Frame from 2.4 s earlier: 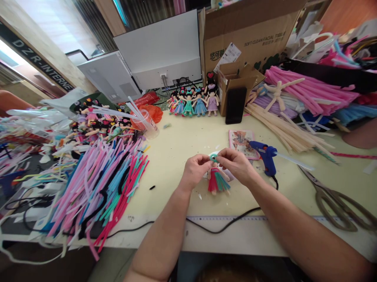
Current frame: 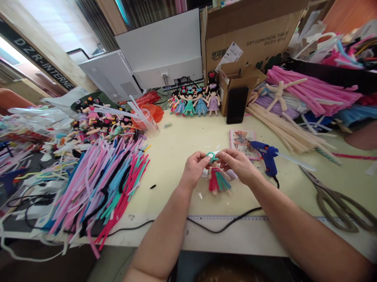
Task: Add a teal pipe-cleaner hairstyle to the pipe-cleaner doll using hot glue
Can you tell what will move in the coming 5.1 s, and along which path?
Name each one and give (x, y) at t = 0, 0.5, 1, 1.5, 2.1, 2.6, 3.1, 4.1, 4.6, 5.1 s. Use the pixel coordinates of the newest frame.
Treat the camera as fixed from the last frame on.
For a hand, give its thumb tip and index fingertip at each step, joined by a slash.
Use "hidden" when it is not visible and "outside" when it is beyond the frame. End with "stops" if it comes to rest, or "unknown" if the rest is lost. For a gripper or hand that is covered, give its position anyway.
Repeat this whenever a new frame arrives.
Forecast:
teal pipe-cleaner loop: (211, 157) (212, 156) (210, 155) (208, 154) (208, 155) (208, 155) (201, 152) (191, 149) stops
left hand: (212, 157)/(210, 160) (213, 158)/(210, 163) (211, 158)/(207, 163) (208, 157)/(205, 162) (208, 158)/(204, 163) (208, 157)/(205, 163) (200, 155)/(200, 159) (192, 151)/(191, 156) stops
right hand: (219, 153)/(218, 159) (213, 159)/(217, 163) (214, 155)/(214, 165) (217, 155)/(219, 160) (216, 160)/(217, 162) (221, 156)/(224, 161) (223, 150)/(224, 154) (250, 43)/(246, 48) (249, 37)/(243, 53) unknown

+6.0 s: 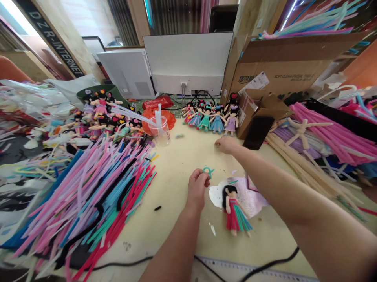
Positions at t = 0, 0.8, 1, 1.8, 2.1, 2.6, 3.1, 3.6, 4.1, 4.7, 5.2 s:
right hand: (221, 146)/(216, 145) (225, 154)/(217, 151) (226, 153)/(218, 148) (224, 153)/(216, 151) (224, 152)/(217, 151) (219, 147)/(218, 148) (218, 146)/(216, 146) (237, 104)/(237, 104) (266, 96)/(269, 95) (222, 149)/(222, 146) (235, 110)/(236, 111)

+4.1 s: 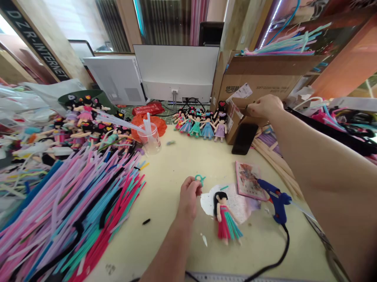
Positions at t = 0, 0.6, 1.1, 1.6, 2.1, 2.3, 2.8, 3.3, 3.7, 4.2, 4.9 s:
teal pipe-cleaner loop: (200, 179) (200, 179) (201, 178) (202, 181) (212, 185) (215, 190) (210, 184) (202, 183) (203, 181) (202, 183) (229, 183)
left hand: (200, 183)/(197, 187) (200, 182)/(199, 187) (200, 183)/(198, 188) (203, 183)/(200, 188) (214, 187)/(210, 193) (216, 187)/(212, 190) (207, 182)/(204, 188) (201, 179)/(197, 186) (201, 179)/(198, 186) (200, 180)/(198, 185) (225, 185)/(224, 185)
right hand: (251, 106)/(254, 105) (213, 155)/(213, 152) (224, 118)/(225, 119) (208, 172)/(207, 171) (214, 186)/(219, 194) (217, 190)/(221, 199) (223, 180)/(223, 186) (258, 88)/(255, 96) (250, 101)/(251, 103) (206, 165)/(206, 161) (228, 190)/(229, 193)

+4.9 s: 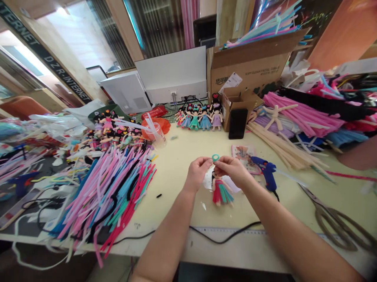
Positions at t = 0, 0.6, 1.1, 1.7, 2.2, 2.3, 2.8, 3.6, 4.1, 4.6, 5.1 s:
teal pipe-cleaner loop: (216, 158) (218, 163) (218, 164) (216, 167) (209, 162) (209, 162) (212, 165) (208, 163) stops
large metal scissors: (327, 215) (327, 215) (327, 215) (327, 215) (327, 215) (327, 215) (330, 221) (225, 187) (220, 186) (221, 185) (224, 186)
left hand: (212, 160)/(213, 161) (217, 167)/(216, 168) (219, 167)/(217, 168) (220, 170)/(216, 172) (215, 164)/(211, 164) (214, 164)/(210, 164) (216, 167)/(214, 166) (212, 165)/(207, 166) stops
right hand: (213, 162)/(217, 166) (219, 162)/(221, 166) (220, 162)/(221, 167) (218, 165)/(221, 170) (245, 193)/(245, 198) (279, 204)/(277, 204) (337, 237)/(331, 221) (217, 192)/(217, 181) (211, 190)/(214, 180) (212, 188)/(214, 180) (214, 186)/(216, 181)

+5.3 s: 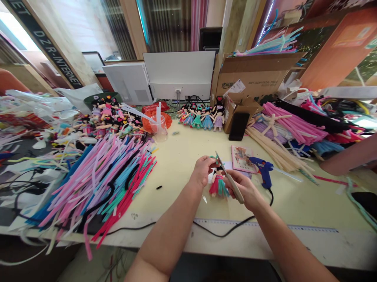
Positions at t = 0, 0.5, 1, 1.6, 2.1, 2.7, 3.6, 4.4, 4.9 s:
large metal scissors: (230, 178) (237, 178) (246, 191) (310, 207) (271, 208) (232, 189) (230, 188) (231, 187) (258, 203)
right hand: (222, 177)/(220, 174) (230, 177)/(227, 176) (238, 192)/(236, 185) (311, 214)/(310, 205) (264, 206)/(256, 199) (225, 185)/(224, 184) (223, 185)/(223, 183) (224, 183)/(225, 184) (250, 201)/(249, 197)

